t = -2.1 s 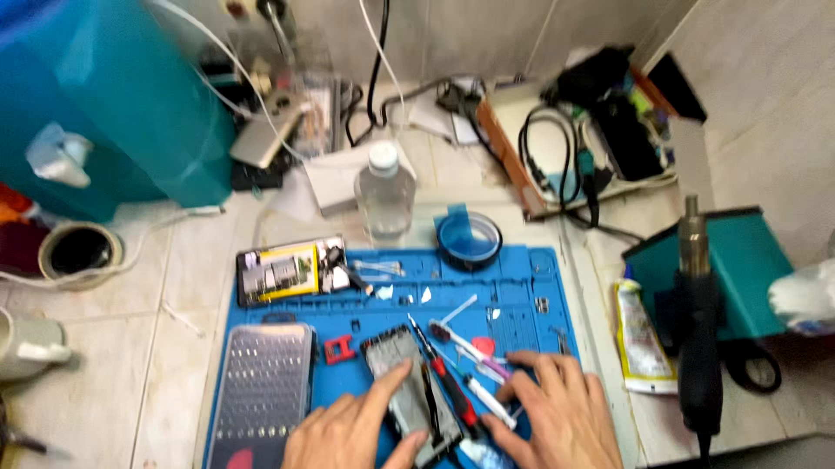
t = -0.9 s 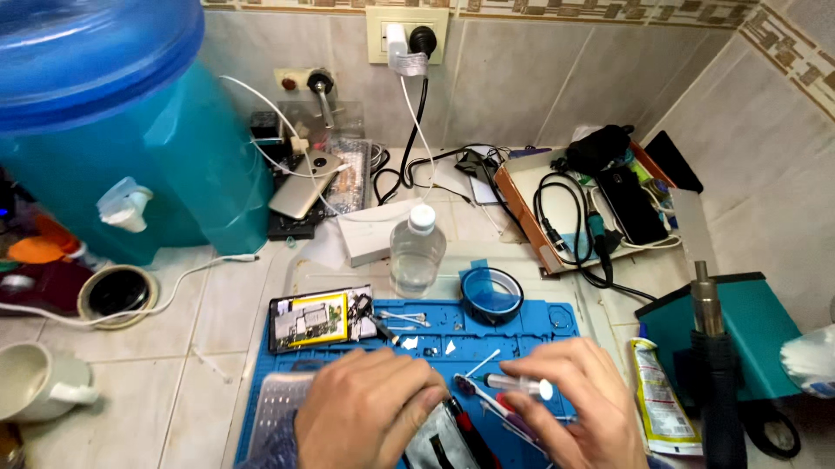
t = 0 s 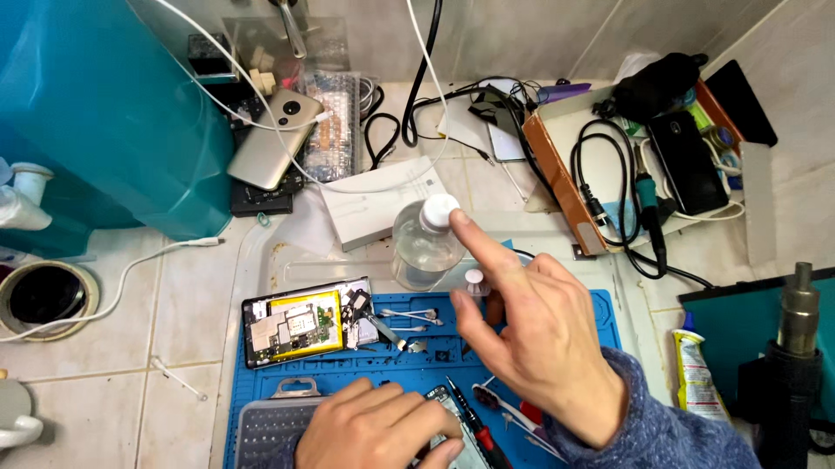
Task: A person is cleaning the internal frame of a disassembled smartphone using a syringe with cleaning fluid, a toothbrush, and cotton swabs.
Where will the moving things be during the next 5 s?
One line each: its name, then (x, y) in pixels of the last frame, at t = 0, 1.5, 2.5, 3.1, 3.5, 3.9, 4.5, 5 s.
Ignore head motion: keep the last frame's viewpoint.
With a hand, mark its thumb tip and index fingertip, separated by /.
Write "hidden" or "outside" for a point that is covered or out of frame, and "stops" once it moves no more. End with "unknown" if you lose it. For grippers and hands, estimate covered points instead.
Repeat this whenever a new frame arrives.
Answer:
clear plastic alcohol bottle: (425, 245) (437, 272) stops
white bottle cap: (440, 211) (464, 321) (475, 342) stops
syringe with green needle hub: (475, 281) (498, 328) (558, 328) (538, 325) (566, 334) (558, 352) (550, 355) (524, 372)
left hand: (458, 427)/(441, 436) (455, 328)/(457, 292) (469, 339)/(461, 322) (471, 336)/(455, 324) (467, 335)/(454, 323) stops
right hand: (458, 293)/(464, 217) (435, 341)/(501, 326) (542, 306)/(547, 295) (557, 290)/(562, 283) (585, 305)/(593, 300) (577, 333)/(588, 327) (562, 337)/(562, 328) (531, 373)/(528, 347)

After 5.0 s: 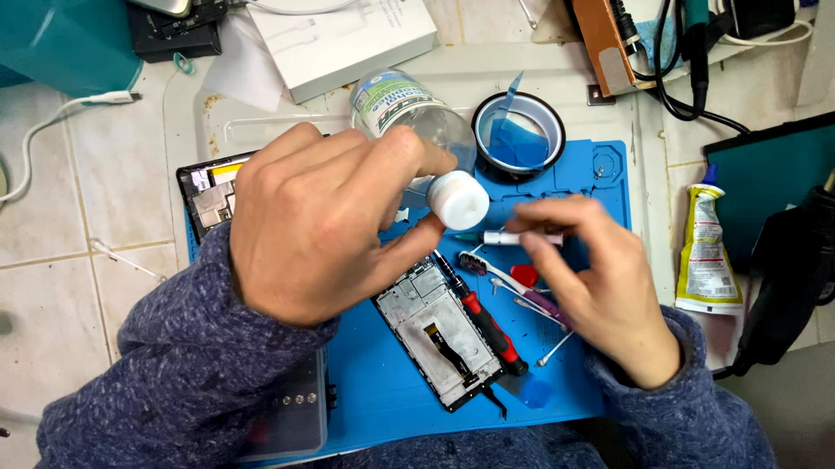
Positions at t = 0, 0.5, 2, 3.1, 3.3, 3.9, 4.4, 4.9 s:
clear plastic alcohol bottle: (415, 124) (416, 131) (423, 129) (430, 130) (430, 132) (435, 133) (439, 133) (431, 139)
white bottle cap: (459, 201) (462, 216) (464, 212) (471, 202) (464, 210) (559, 232) (539, 256) (520, 247)
syringe with green needle hub: (515, 238) (511, 271) stops
left hand: (448, 188)/(428, 172) (464, 220)/(440, 187) (457, 197)/(460, 169) (445, 195)/(470, 164) (451, 207)/(456, 172) (447, 204)/(456, 158) (459, 207)/(461, 170) (469, 190)/(453, 168)
right hand: (524, 239)/(522, 210) (430, 247)/(495, 205) (432, 217)/(474, 199) (457, 227)/(455, 202) (490, 236)/(460, 211) (543, 227)/(566, 207) (516, 275)/(544, 249) (509, 283)/(540, 267)

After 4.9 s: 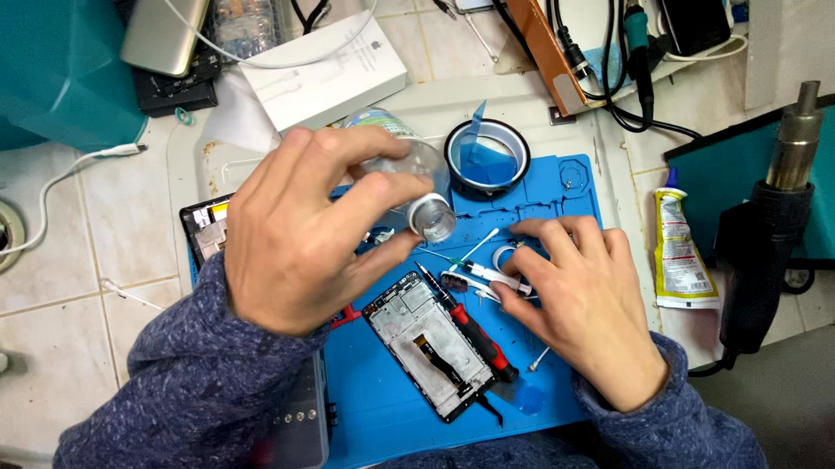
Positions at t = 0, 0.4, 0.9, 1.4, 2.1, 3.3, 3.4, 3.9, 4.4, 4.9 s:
clear plastic alcohol bottle: (398, 162) (393, 164) (396, 169) (390, 167) (391, 162) (382, 159) (383, 159) (379, 161) stops
syringe with green needle hub: (493, 275) (498, 279) (578, 290) (580, 357) (459, 288) (449, 265) (450, 265) (450, 270) (453, 271) (457, 273)
left hand: (436, 203)/(418, 185) (417, 230)/(422, 219) (433, 231)/(446, 220) (418, 234)/(440, 218) (427, 268)/(445, 226) (442, 246)/(451, 239) (440, 240)/(443, 243) (429, 227)/(433, 252) (431, 236)/(416, 266) (427, 233)/(421, 263)
right hand: (492, 290)/(519, 272) (504, 298)/(532, 278) (573, 303)/(596, 279) (571, 373)/(600, 361) (468, 311)/(505, 307) (440, 269)/(469, 259) (437, 273)/(468, 260) (442, 277)/(467, 264) (445, 272)/(470, 268) (445, 270)/(469, 269)

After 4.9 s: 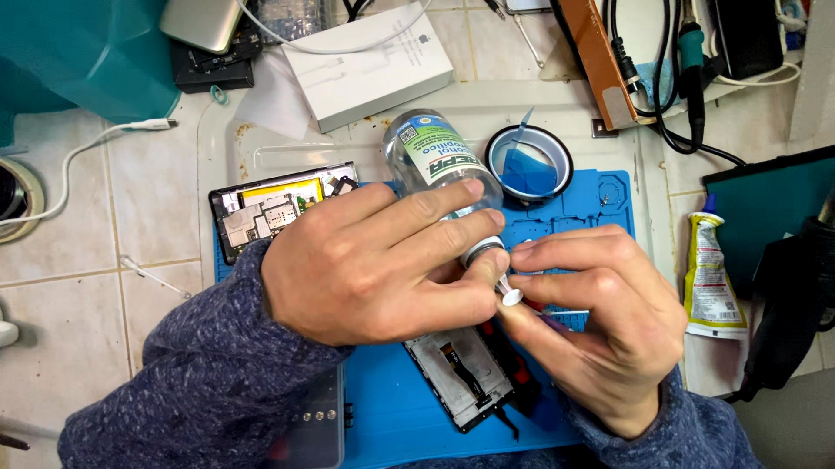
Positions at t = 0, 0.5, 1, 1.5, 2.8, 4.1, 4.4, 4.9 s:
clear plastic alcohol bottle: (442, 165) (441, 163) (444, 162) (453, 175) (452, 196) (427, 161) (432, 168) (423, 173)
white bottle cap: (530, 265) (530, 265) (530, 265) (530, 265) (528, 285) (479, 238) (477, 250) (472, 245)
syringe with green needle hub: (505, 287) (531, 291) (623, 311) (621, 311) (523, 349) stops
left hand: (490, 246)/(478, 276) (485, 236)/(501, 235) (493, 221)/(511, 217) (487, 228)/(505, 208) (489, 289)/(491, 258) (469, 231)/(486, 202) (472, 239)/(485, 201) (466, 239)/(483, 200)
right hand: (493, 282)/(521, 285) (526, 314)/(573, 302) (679, 334)/(713, 325) (641, 327)/(670, 326) (513, 299)/(537, 278) (491, 246)/(472, 232) (472, 249)/(493, 233) (452, 258)/(482, 233)

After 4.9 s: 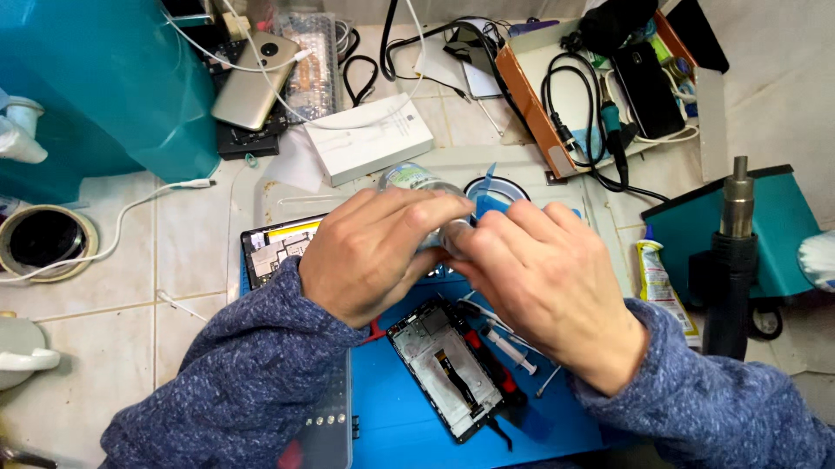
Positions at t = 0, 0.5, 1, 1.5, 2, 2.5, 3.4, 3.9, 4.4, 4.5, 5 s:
white bottle cap: (458, 238) (461, 235) (452, 230) (455, 229) (451, 223) (444, 211) stops
left hand: (454, 244)/(464, 209) (451, 240)/(455, 197) (445, 239)/(453, 196) (441, 230)/(447, 188) (440, 227)/(441, 172) (442, 215)/(431, 156) (427, 211)/(425, 164) (442, 222)/(423, 169) (439, 214)/(421, 167) (436, 213)/(421, 169) (448, 220)/(425, 172)
right hand: (445, 256)/(465, 238) (451, 268)/(482, 220) (463, 237)/(456, 227) (449, 246)/(464, 216) (444, 238)/(443, 201) (442, 233)/(441, 194) (425, 231)/(439, 184) (424, 244)/(447, 188) (432, 236)/(461, 200) (434, 236)/(440, 191) (424, 239)/(453, 205)

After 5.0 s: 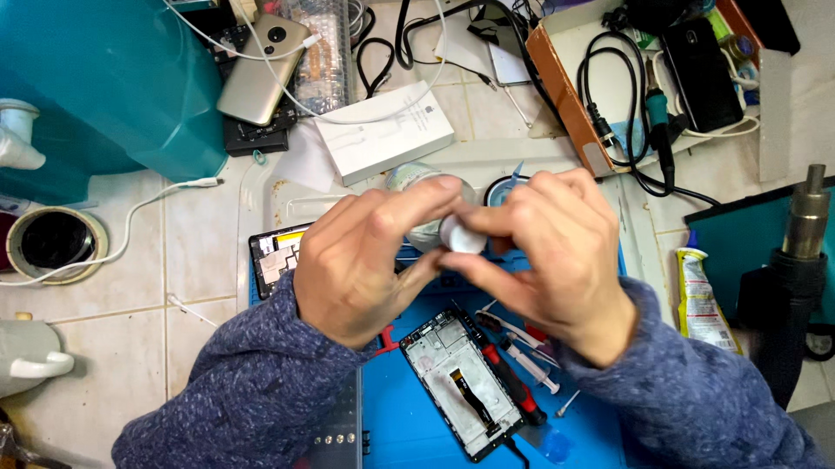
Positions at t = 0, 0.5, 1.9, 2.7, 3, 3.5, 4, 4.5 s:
clear plastic alcohol bottle: (428, 202) (428, 201) (415, 181) (422, 182) stops
white bottle cap: (463, 234) (464, 234) (424, 147) (427, 123) hidden hidden hidden hidden
phone internal frame with flex cable: (461, 386) (461, 386) (461, 386) (461, 386) (461, 386) (462, 375) (461, 377) (483, 380)
left hand: (465, 239)/(439, 187) (461, 238)/(442, 188) (461, 245)/(446, 239) (481, 315)/(504, 311) (484, 373)/(439, 360) (419, 340)/(445, 310) (421, 346)/(450, 307) (466, 347)/(460, 305)
right hand: (438, 259)/(472, 221) (450, 271)/(469, 210) (421, 172)/(439, 130) (540, 332)/(542, 293) (540, 389)/(571, 390) (510, 438)/(511, 414) (494, 441)/(515, 398) (514, 412)/(525, 390)

